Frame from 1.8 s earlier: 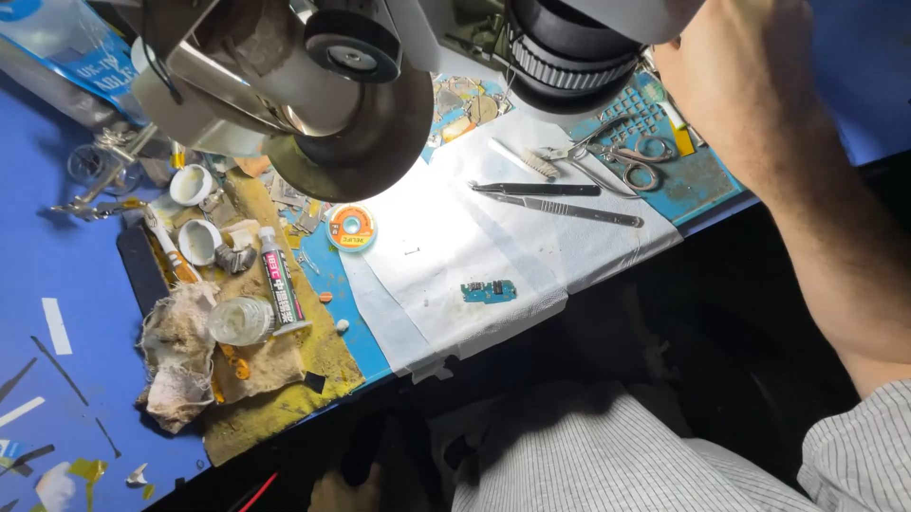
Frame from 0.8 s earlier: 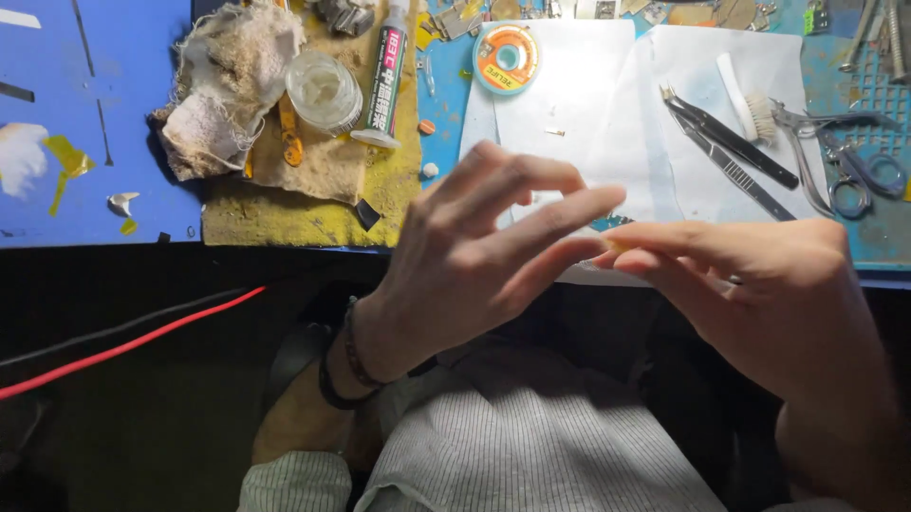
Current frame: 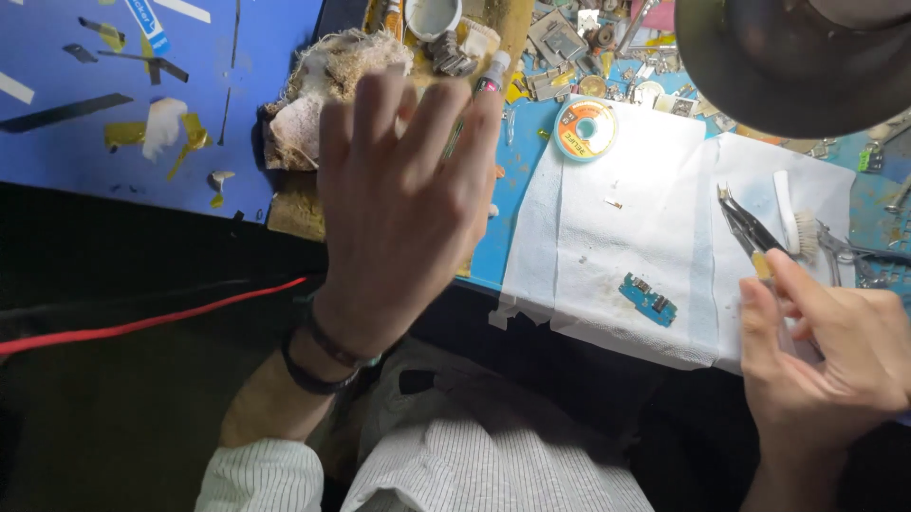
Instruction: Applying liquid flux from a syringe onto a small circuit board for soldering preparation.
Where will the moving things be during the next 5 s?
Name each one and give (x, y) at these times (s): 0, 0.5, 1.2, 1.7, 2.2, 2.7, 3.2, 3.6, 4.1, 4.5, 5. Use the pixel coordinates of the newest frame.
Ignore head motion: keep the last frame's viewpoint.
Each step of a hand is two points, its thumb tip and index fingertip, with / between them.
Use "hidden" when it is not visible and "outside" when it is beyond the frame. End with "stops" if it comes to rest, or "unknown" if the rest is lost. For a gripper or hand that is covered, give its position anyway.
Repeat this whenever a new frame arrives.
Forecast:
black-labelled solder paste tube: (481, 97) (512, 81) (638, 244) (528, 360) (561, 383) (595, 374) (697, 331) (712, 321) (703, 325) (603, 318) (539, 263)
small translucent white tube cap: (501, 61) (522, 52) (583, 155) (541, 266) (513, 340) (514, 329) (635, 269) (603, 245) (572, 221) (554, 207) (554, 207)
thin syringe with yellow needle hub: (786, 316) (781, 311) (773, 295) stops
left hand: (447, 109)/(481, 98) (475, 67)/(511, 23) (609, 219)/(626, 183) (484, 331)/(513, 327) (486, 340)/(520, 351) (492, 313)/(452, 369) (611, 323)/(647, 247) (595, 225)/(577, 213) (575, 234)/(556, 214) (634, 323)/(652, 304) (573, 269)/(575, 252)
right hand: (758, 267)/(779, 258) (758, 275)/(779, 263) (643, 381)/(817, 263) (492, 391)/(532, 352) (521, 380)/(574, 369) (599, 396)/(627, 377) (696, 353)/(760, 362) (717, 359)/(769, 361) (720, 364)/(726, 343) (627, 416)/(668, 355) outside

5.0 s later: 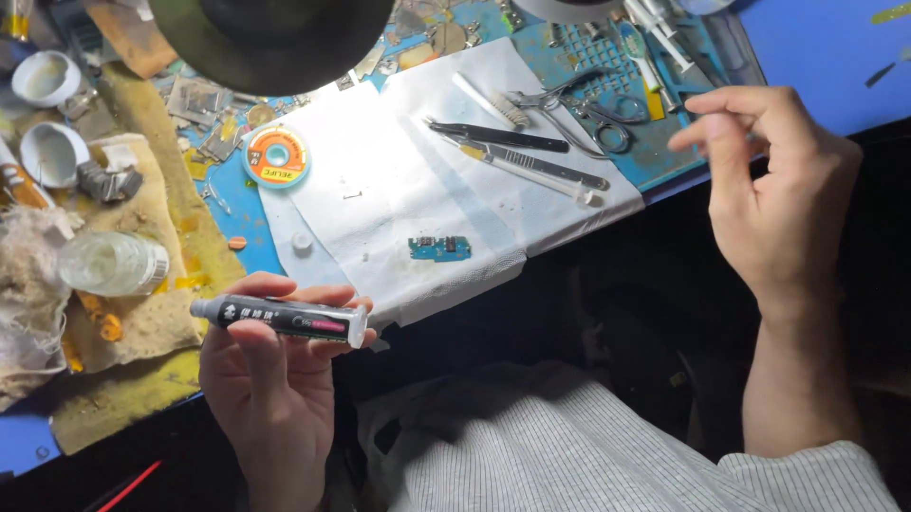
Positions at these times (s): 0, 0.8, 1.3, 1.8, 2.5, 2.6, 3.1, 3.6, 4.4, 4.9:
black-labelled solder paste tube: (282, 317) (292, 315) (276, 326) (256, 329) (316, 327) (323, 326) (364, 317) (355, 331) (350, 313) (372, 315)
metal scalpel: (541, 165) (511, 157) (608, 144) (523, 291) (502, 296) (498, 287) (455, 307) (474, 299) (506, 273) (498, 274)
left hand: (241, 329)/(286, 291) (258, 324)/(300, 292) (240, 335)/(287, 299) (217, 341)/(274, 305) (283, 337)/(333, 299) (292, 337)/(336, 300) (361, 331)/(371, 298) (358, 345)/(359, 323) (343, 328)/(360, 300) (370, 327)/(372, 302)
right hand: (715, 106)/(698, 105) (550, 146)/(581, 174) (603, 143)/(601, 144) (531, 285)/(569, 273) (535, 292)/(497, 271) (506, 292)/(515, 251) (475, 320)/(500, 285) (485, 306)/(509, 282) (553, 294)/(532, 229) (509, 266)/(521, 271)

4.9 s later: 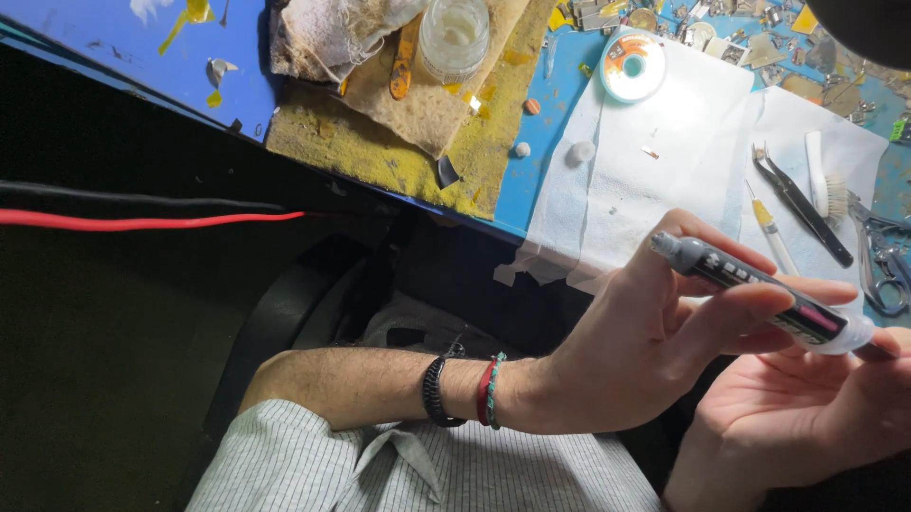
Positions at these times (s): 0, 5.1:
black-labelled solder paste tube: (760, 293) (630, 198)
left hand: (767, 304)/(754, 280) (650, 180)/(653, 189)

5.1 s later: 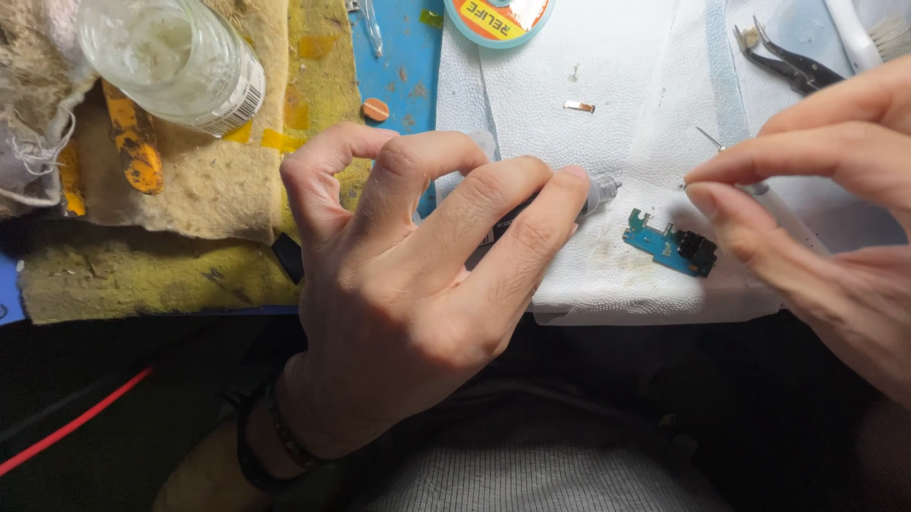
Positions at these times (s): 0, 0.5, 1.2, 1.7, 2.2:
black-labelled solder paste tube: (530, 216) (529, 225) (541, 212) (544, 202) (546, 205)
thin syringe with yellow needle hub: (790, 228) (790, 228) (831, 210) (764, 196) (759, 199)
left hand: (549, 176)/(569, 178) (558, 183)/(565, 181) (604, 201)/(577, 166) (608, 192)/(576, 161) (606, 189)/(580, 158)

